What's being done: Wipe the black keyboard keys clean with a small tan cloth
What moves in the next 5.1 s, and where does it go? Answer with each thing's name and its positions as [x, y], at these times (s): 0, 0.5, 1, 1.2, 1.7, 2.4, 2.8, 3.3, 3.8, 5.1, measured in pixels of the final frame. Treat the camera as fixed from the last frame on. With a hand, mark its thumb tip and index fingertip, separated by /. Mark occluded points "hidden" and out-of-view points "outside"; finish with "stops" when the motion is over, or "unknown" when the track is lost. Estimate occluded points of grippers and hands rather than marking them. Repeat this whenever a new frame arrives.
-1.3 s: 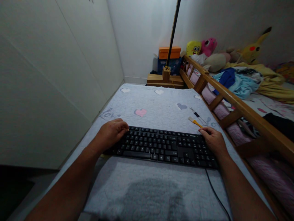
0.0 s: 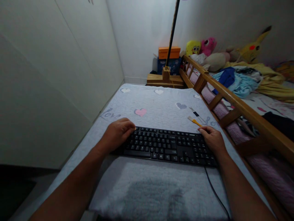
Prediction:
small tan cloth: [134, 129] hidden hidden hidden [136, 133] [122, 131] [113, 130] [125, 129] [118, 129] hidden
left hand: [133, 128]/[134, 131] [154, 133]/[154, 137] [146, 131]/[145, 135] [142, 132]/[142, 136] [134, 131]/[135, 135] [120, 131]/[120, 133] [113, 131]/[114, 132] [123, 129]/[123, 131] [117, 130]/[118, 131] [148, 132]/[147, 136]

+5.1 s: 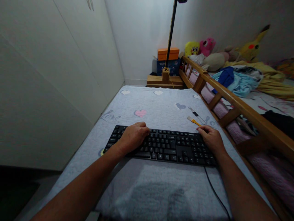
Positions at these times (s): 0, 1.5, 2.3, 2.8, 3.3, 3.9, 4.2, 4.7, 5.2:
small tan cloth: hidden [122, 132] [134, 136] [143, 139] [134, 137] [162, 141] hidden hidden hidden
left hand: [147, 132]/[147, 137] [122, 132]/[121, 134] [111, 132]/[111, 133] [141, 137]/[143, 140] [132, 135]/[133, 139] [161, 139]/[161, 143] [161, 139]/[160, 143] [151, 137]/[151, 142] [140, 137]/[140, 141]

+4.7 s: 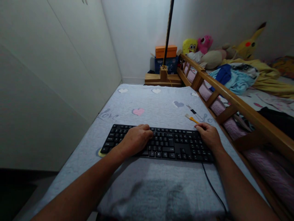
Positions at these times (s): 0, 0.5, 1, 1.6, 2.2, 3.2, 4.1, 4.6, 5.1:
small tan cloth: hidden hidden [132, 136] [121, 134] [112, 134] [117, 134] [158, 143] hidden hidden
left hand: [149, 135]/[149, 140] [138, 135]/[138, 139] [131, 134]/[131, 137] [121, 133]/[121, 136] [112, 133]/[112, 136] [115, 134]/[116, 136] [158, 142]/[159, 144] [160, 143]/[158, 147] [147, 140]/[146, 145]

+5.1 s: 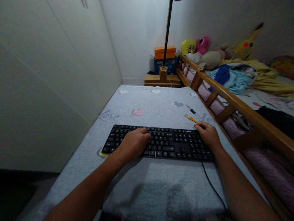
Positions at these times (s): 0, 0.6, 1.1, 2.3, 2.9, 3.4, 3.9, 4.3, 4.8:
small tan cloth: hidden hidden hidden hidden [150, 141] [143, 141] hidden hidden hidden
left hand: [147, 139]/[146, 144] [157, 141]/[155, 145] [147, 140]/[147, 143] [141, 138]/[142, 141] [148, 140]/[149, 144] [139, 141]/[141, 143] [133, 140]/[135, 142] [140, 142]/[143, 144] [133, 141]/[135, 143]

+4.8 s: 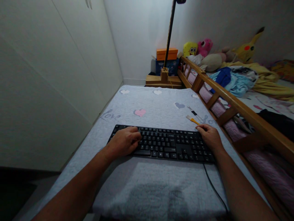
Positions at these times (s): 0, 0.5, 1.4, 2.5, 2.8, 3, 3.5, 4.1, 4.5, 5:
left hand: [135, 141]/[137, 143] [127, 140]/[129, 142] [133, 141]/[136, 144] [118, 138]/[118, 139] [117, 137]/[117, 138] [115, 136]/[115, 138] [117, 137]/[118, 138] [114, 134]/[113, 136] [118, 135]/[118, 137] [114, 132]/[114, 133]

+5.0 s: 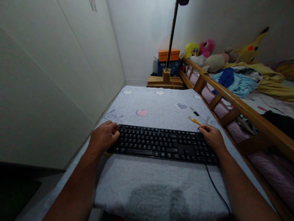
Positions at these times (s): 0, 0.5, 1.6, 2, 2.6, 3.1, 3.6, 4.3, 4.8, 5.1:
left hand: [117, 131]/[117, 133] [120, 133]/[120, 134] [125, 137]/[124, 138] [122, 135]/[121, 137] [120, 133]/[119, 134] [125, 133]/[127, 135] [129, 137]/[129, 139] [123, 133]/[122, 135] [122, 132]/[121, 135] [121, 132]/[120, 134]

